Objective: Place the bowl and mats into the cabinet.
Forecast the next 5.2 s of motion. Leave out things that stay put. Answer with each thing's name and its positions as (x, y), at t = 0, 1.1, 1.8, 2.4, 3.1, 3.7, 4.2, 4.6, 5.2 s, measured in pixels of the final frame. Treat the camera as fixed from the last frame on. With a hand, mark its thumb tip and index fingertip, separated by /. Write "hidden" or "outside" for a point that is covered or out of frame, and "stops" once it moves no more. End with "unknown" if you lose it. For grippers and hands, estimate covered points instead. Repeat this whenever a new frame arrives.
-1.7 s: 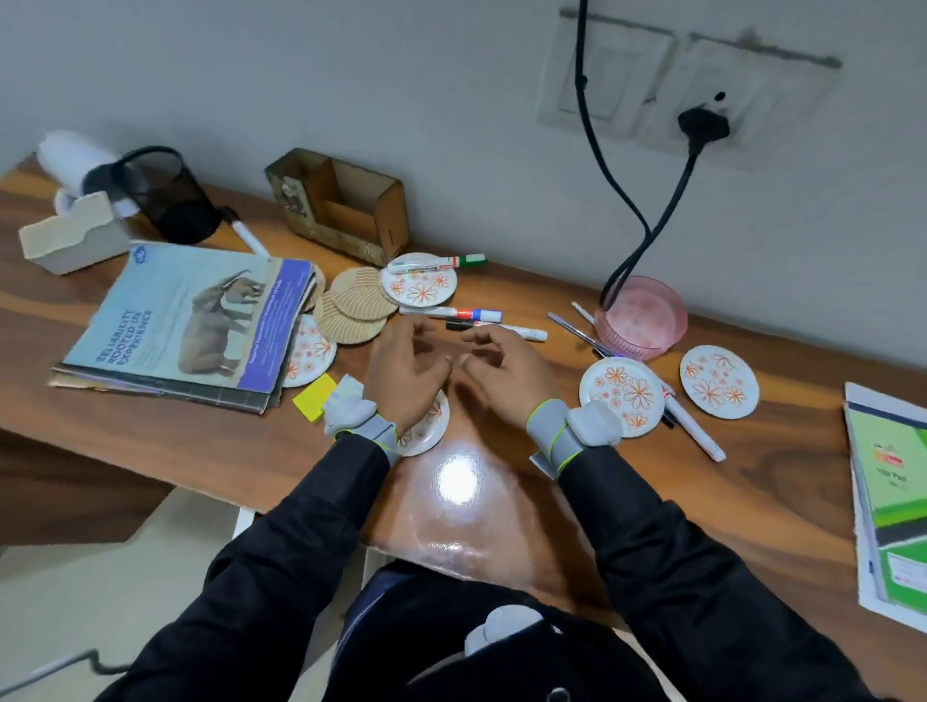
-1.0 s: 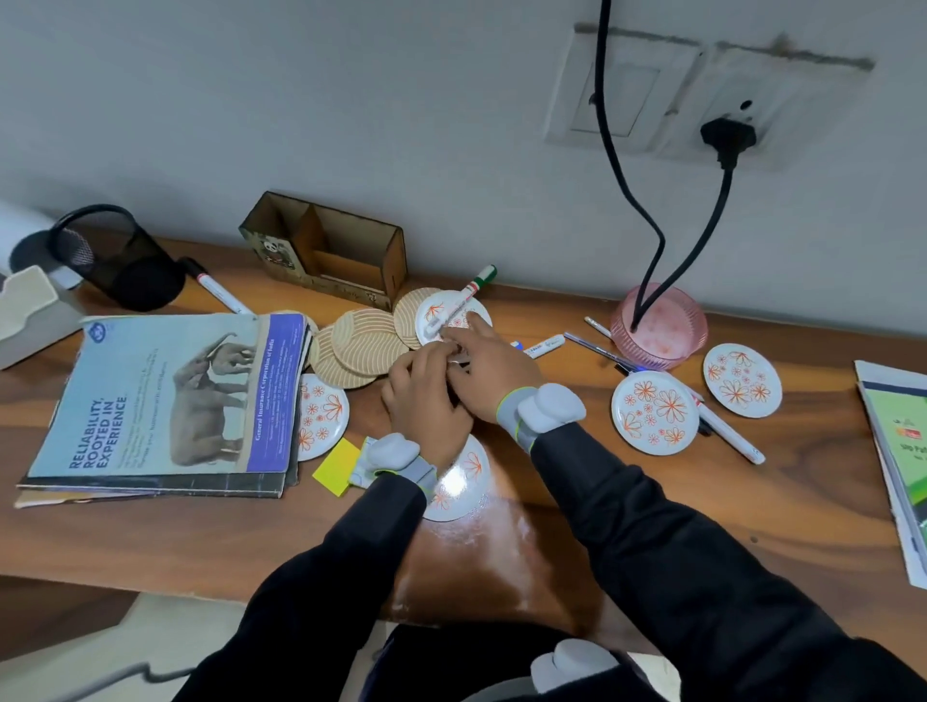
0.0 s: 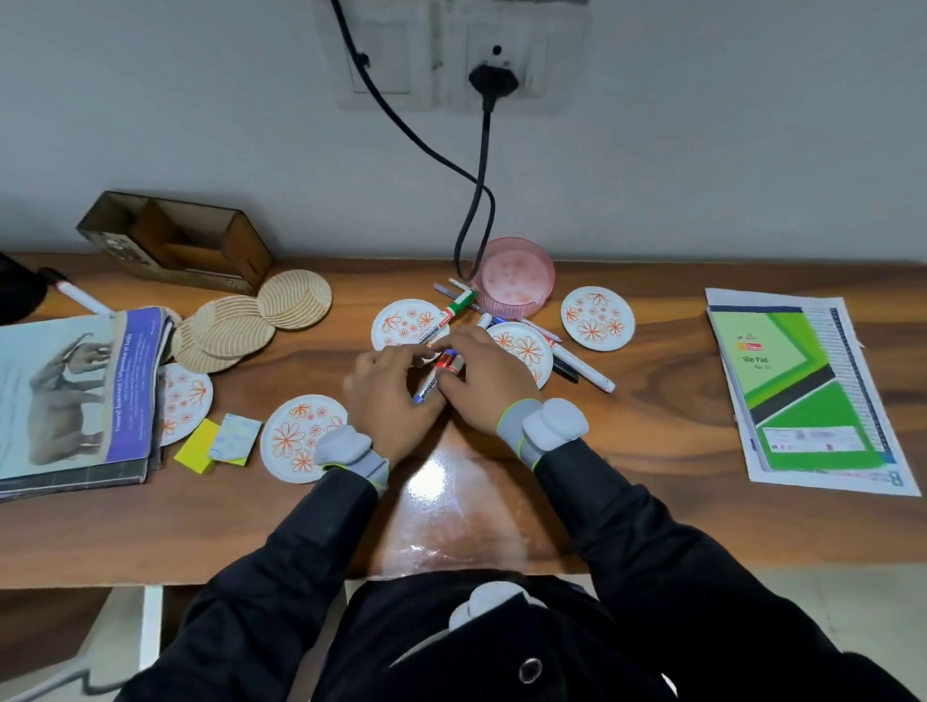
pink ribbed bowl: (513, 278) (520, 281) (504, 400) (483, 423) (510, 425) (507, 441) (504, 444) (495, 458) (491, 450)
white floral coaster: (520, 355) (520, 355) (520, 355) (520, 355) (520, 355) (508, 351) (516, 366) (517, 417) (490, 447)
black-capped marker: (477, 329) (460, 355) stops
left hand: (437, 381)/(428, 354) (475, 390)/(473, 359) (440, 410)/(448, 385) (447, 425)/(439, 393) (463, 420)/(455, 396) (478, 425)/(462, 407) (471, 429)/(460, 408) (456, 422)/(458, 410) (470, 443)/(457, 413)
right hand: (439, 369)/(430, 345) (515, 323)/(509, 309) (517, 447)/(515, 441) (499, 476)/(491, 456) (497, 466)/(482, 460) (509, 371)/(504, 330) (534, 342)/(515, 327) (531, 396)/(522, 376) (504, 454)/(510, 419)

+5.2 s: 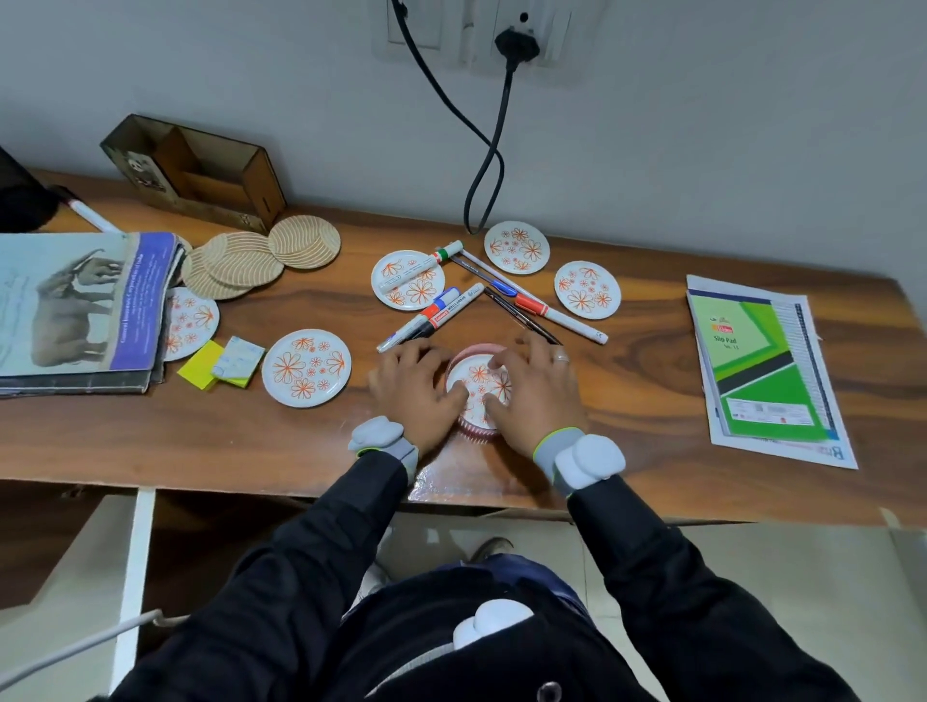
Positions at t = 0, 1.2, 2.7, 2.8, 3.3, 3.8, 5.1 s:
pink ribbed bowl: (479, 395) (513, 376) (515, 370) (515, 371) (513, 378) (513, 376) (324, 448)
white floral coaster: (479, 391) (512, 374) hidden hidden hidden hidden hidden
white floral coaster: (587, 290) (545, 308) (515, 373) (515, 373) (515, 373) hidden hidden
white floral coaster: (517, 248) (517, 248) (520, 241) (522, 241) (544, 289) (530, 369) (268, 437)
left hand: (462, 383)/(451, 358) (485, 337)/(489, 328) (488, 346)/(490, 329) (488, 346)/(490, 328) (481, 337)/(489, 332) (479, 338)/(490, 332) (274, 424)/(297, 405)
right hand: (492, 397)/(500, 366) (523, 340)/(527, 301) (496, 276)/(505, 251) (503, 274)/(509, 253) (528, 325)/(536, 302) (521, 408)/(520, 389) (281, 396)/(277, 345)

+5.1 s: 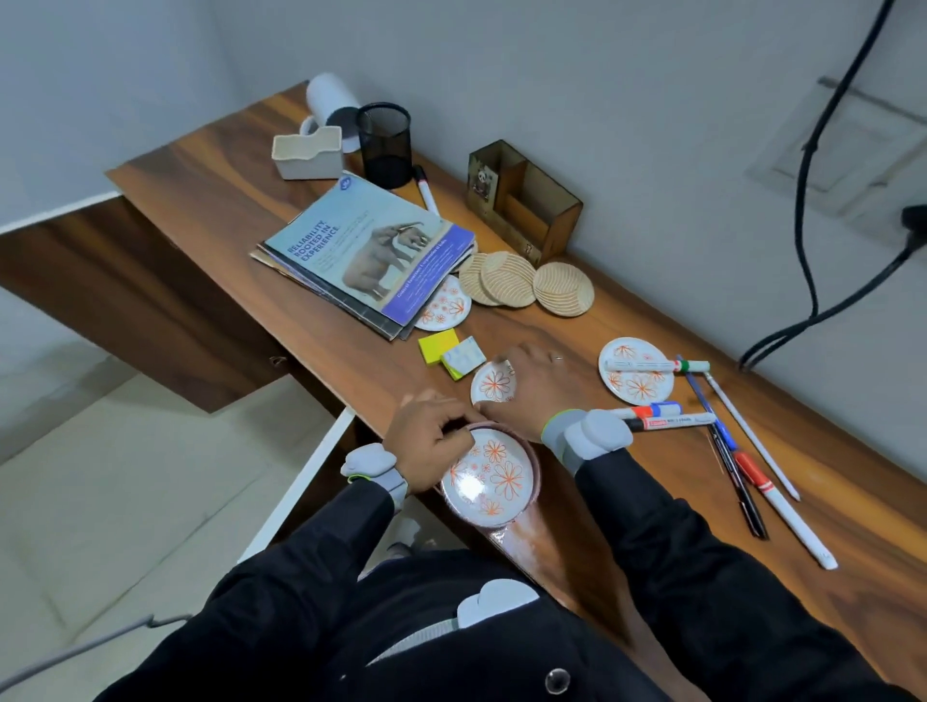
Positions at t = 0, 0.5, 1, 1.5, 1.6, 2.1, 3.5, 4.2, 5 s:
pink ribbed bowl: (491, 476) (501, 452) (504, 433) (521, 418) (521, 417) (519, 417) (516, 419) (516, 434) (506, 432)
white floral coaster: (500, 386) (525, 363) (524, 393) (519, 416) (519, 416) (519, 416) hidden hidden hidden
white floral coaster: (636, 371) (636, 371) (636, 371) (636, 371) (636, 371) (636, 371) (523, 402) (514, 432) (514, 432)
green-capped marker: (656, 366) (656, 366) (656, 366) (656, 366) (672, 363) (735, 419) (721, 443) stops
left hand: (469, 430)/(489, 424) (483, 405)/(498, 401) (487, 370)/(490, 383) (492, 383)/(499, 374) (493, 383)/(500, 375) (493, 384)/(500, 374) (488, 370)/(496, 378) (495, 385)/(492, 386) (496, 396)/(489, 383)
right hand: (479, 407)/(497, 362) (502, 381)/(527, 339) (500, 416)/(523, 380) (564, 368)/(572, 358) (592, 363)/(601, 349) (654, 397)/(672, 396) (495, 431)/(515, 384) (479, 335)/(480, 324) (414, 323)/(429, 281)

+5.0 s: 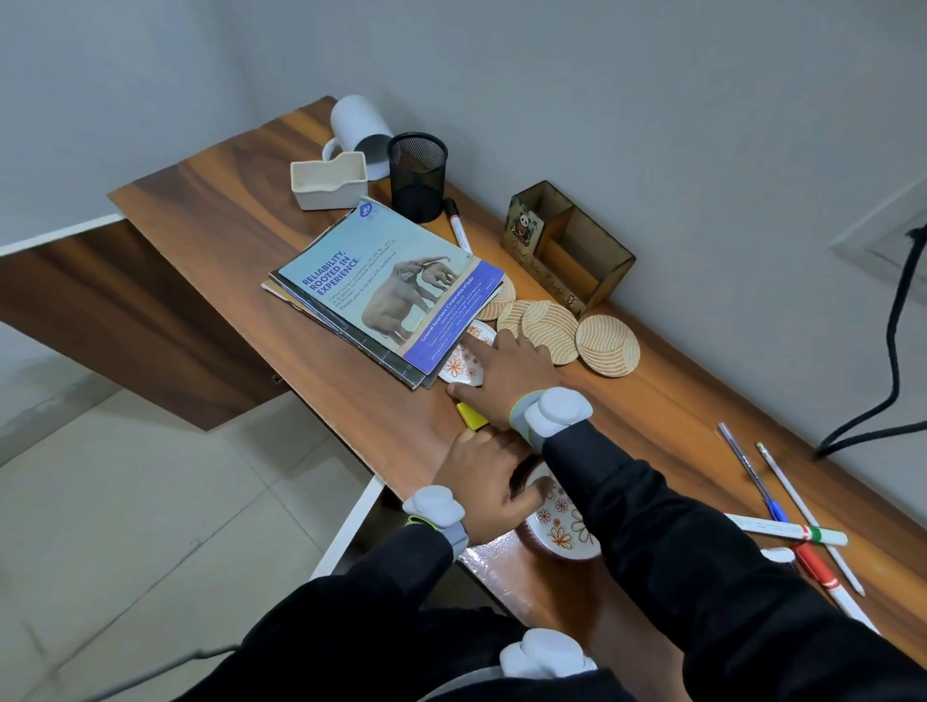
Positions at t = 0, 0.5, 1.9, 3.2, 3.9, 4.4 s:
pink ribbed bowl: (558, 521) (559, 532) (564, 523) (455, 569) (198, 605) (260, 444)
white floral coaster: (468, 356) (479, 358) (574, 519) (455, 577) (185, 619) (250, 449)
left hand: (546, 478)/(537, 461) (538, 480)/(515, 479) (542, 461)/(544, 459) (419, 542)/(433, 514) (193, 559)/(220, 526) (255, 412)/(279, 392)
right hand: (451, 383)/(465, 333) (456, 381)/(499, 345) (548, 568)/(577, 516) (423, 647)/(463, 552) (116, 687)/(207, 590) (183, 497)/(281, 420)

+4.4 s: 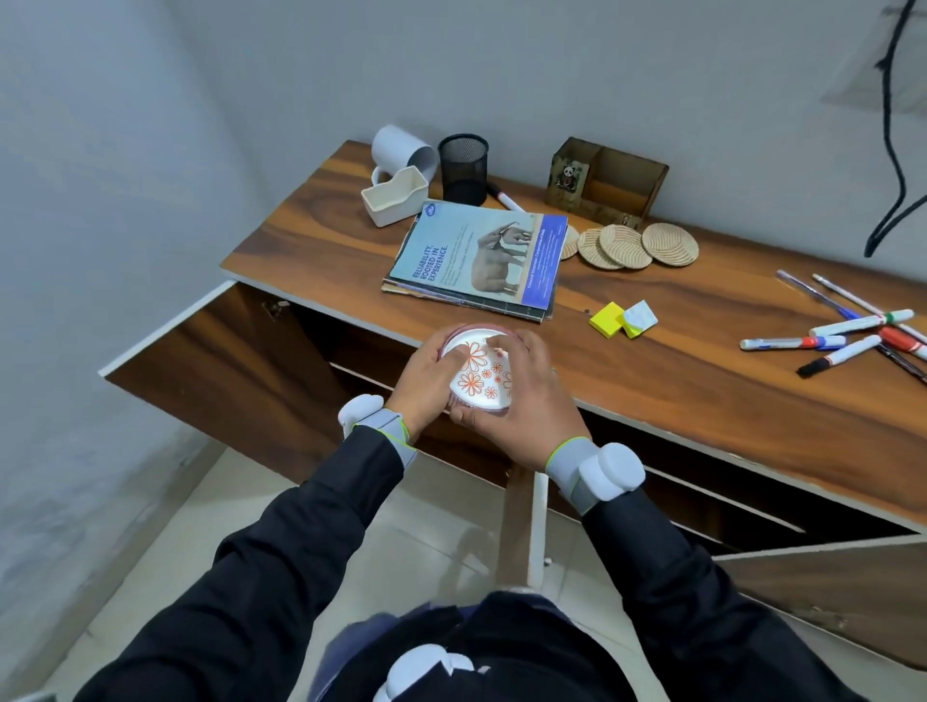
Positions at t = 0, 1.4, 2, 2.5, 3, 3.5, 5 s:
pink ribbed bowl: (481, 368) (430, 308) (461, 318) (546, 316) (624, 326) (562, 318) (380, 422)
white floral coaster: (481, 369) (426, 308) (460, 318) (551, 311) (629, 321) (565, 314) (379, 422)
stack of magazines with elephant cover: (478, 258) (483, 224) (616, 182) (705, 231) (739, 324) stops
left hand: (463, 350)/(472, 332) (438, 283)/(457, 277) (468, 296)/(483, 287) (555, 285)/(572, 275) (627, 291)/(645, 284) (556, 296)/(573, 287) (396, 402)/(391, 405)
right hand: (454, 413)/(492, 343) (529, 248)/(532, 232) (656, 228)/(667, 205) (744, 300)/(759, 279) (719, 373)/(736, 369) (592, 311)/(609, 308) (406, 442)/(413, 439)

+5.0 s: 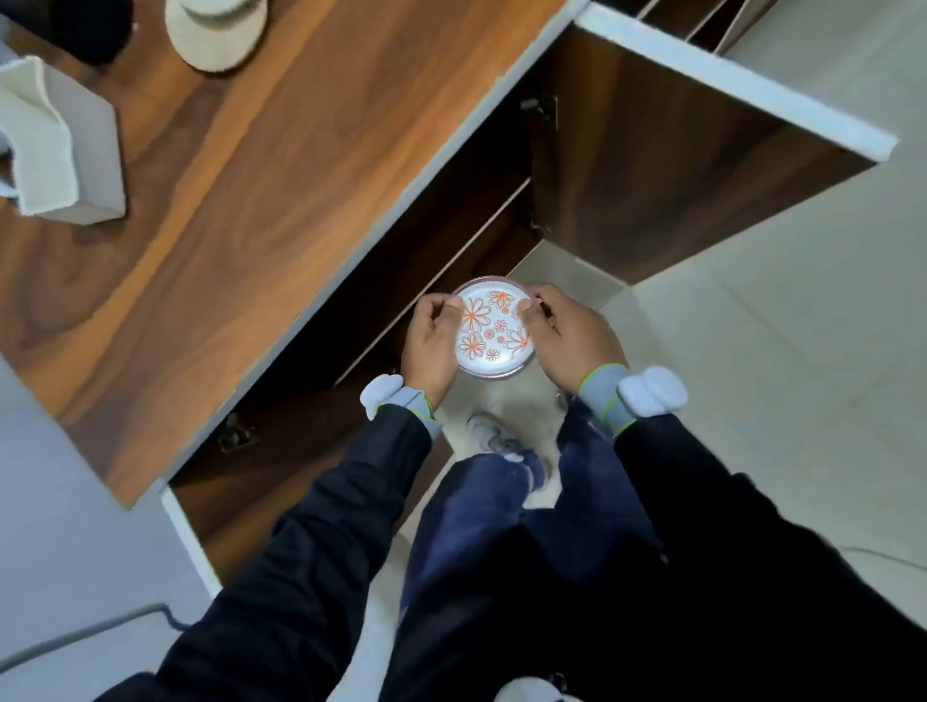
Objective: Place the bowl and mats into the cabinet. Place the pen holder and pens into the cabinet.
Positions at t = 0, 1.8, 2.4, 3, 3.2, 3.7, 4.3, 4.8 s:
pink ribbed bowl: (492, 327) (428, 153) hidden hidden hidden hidden hidden hidden
white floral coaster: (492, 329) (424, 150) hidden hidden hidden hidden hidden hidden
round woven mat: (214, 3) (214, 3) (214, 3) (214, 3) (214, 3) outside outside outside
round woven mat: (216, 32) (216, 32) (216, 32) (216, 32) (216, 32) (127, 4) outside hidden
left hand: (456, 303)/(460, 309) (456, 246)/(453, 244) (450, 300)/(453, 316) (138, 169)/(153, 200) (123, 78)/(138, 100) (209, 59)/(151, 14) outside outside
right hand: (526, 304)/(518, 295) (463, 243)/(460, 237) (445, 327)/(442, 309) (138, 199)/(132, 187) (129, 109)/(119, 90) (213, 22)/outside outside outside

